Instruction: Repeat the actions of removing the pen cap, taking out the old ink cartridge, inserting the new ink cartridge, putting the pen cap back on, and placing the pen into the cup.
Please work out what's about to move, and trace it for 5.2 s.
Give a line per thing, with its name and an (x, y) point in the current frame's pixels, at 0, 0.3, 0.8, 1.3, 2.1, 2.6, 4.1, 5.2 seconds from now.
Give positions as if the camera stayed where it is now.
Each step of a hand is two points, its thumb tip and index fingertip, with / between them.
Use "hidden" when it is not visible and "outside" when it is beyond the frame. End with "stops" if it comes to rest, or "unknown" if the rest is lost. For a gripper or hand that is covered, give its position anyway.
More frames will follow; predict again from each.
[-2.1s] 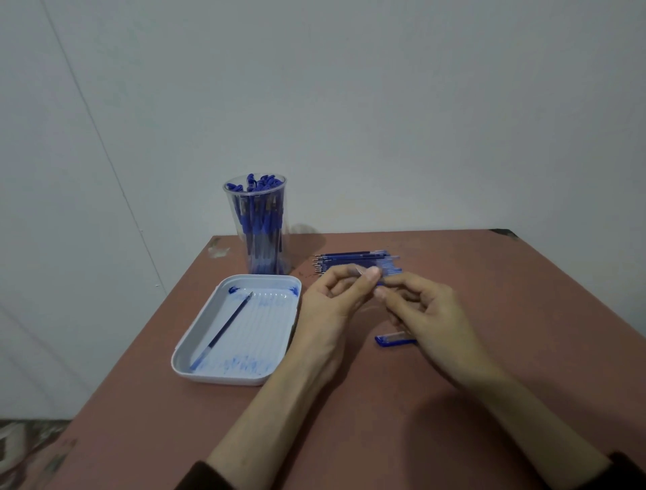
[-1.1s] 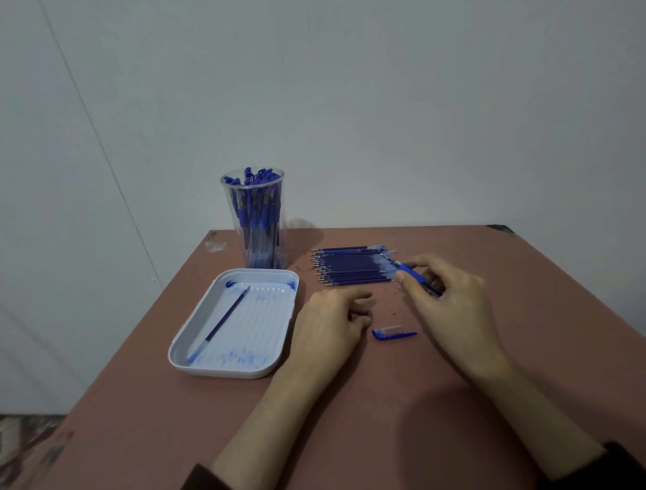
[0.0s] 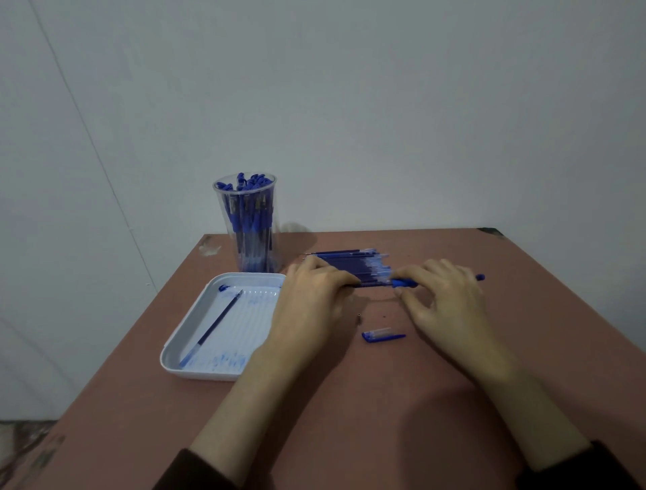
blue pen barrel: (426, 281) (440, 282) (432, 286) (404, 294) (395, 294) (397, 297) (403, 294) (382, 292)
small pen tip cone: (358, 319) (358, 319) (358, 319) (358, 319) (358, 319) (358, 319) (349, 277) (360, 273)
blue ink cartridge: (370, 286) (362, 295) (363, 288) (344, 290) stops
blue ink cartridge: (211, 328) (211, 328) (211, 328) (226, 307) (312, 261) (316, 265) (364, 283) hidden
left hand: (348, 288)/(356, 282) (338, 285)/(349, 281) (338, 276)/(338, 269) (218, 305)/(204, 300) (306, 255)/(305, 257) (308, 257)/(308, 259) (347, 278)/(346, 262) (370, 270)/(379, 268)
right hand: (403, 290)/(394, 282) (421, 280)/(415, 273) (408, 281)/(404, 274) (388, 294)/(383, 286) (379, 295)/(370, 286) (373, 297)/(367, 288) (380, 292)/(374, 283) (370, 289)/(356, 283)

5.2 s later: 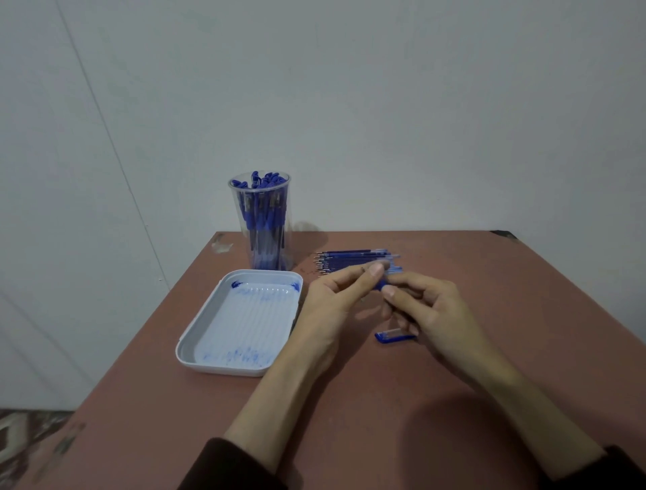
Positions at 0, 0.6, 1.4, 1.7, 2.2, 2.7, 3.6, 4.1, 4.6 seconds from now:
blue pen barrel: (396, 292) (406, 301) (428, 293) (421, 299) (403, 293) (224, 119) hidden hidden hidden
clear and blue pen cap: (395, 336) (395, 336) (371, 299) (370, 301) (365, 280) (198, 69) hidden hidden hidden
pile of blue ink cartridges: (356, 261) (356, 261) (356, 261) (356, 261) (356, 261) (356, 261) (356, 261) (366, 269) (363, 272)
left hand: (384, 270)/(392, 268) (392, 273)/(397, 270) (379, 302)/(382, 292) (383, 305)/(385, 293) (373, 289)/(373, 268) (208, 84)/(200, 68) (335, 199)/(344, 189) (359, 241)/(356, 247) (386, 265)/(375, 244)
right hand: (384, 288)/(370, 283) (388, 290)/(375, 295) (406, 298)/(392, 296) (393, 302)/(386, 300) (387, 295)/(378, 286) (370, 310)/(362, 277) (375, 306)/(366, 286) (393, 285)/(386, 275) (393, 285)/(383, 276)

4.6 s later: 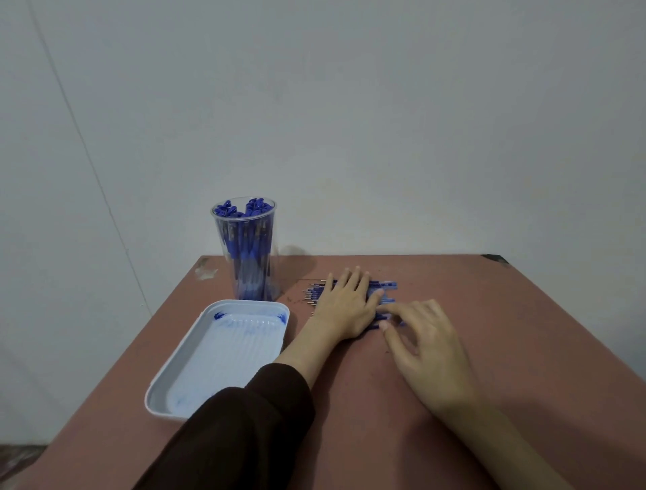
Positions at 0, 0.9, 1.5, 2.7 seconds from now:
white plastic tray: (220, 356) (220, 356) (240, 362) (242, 364)
left hand: (376, 293)/(365, 270) (246, 281)/(263, 272) (203, 324)/(216, 304) (229, 303)/(255, 275)
right hand: (383, 321)/(373, 309) (370, 340)/(361, 341) (341, 331)/(333, 318) (348, 328)/(334, 315)

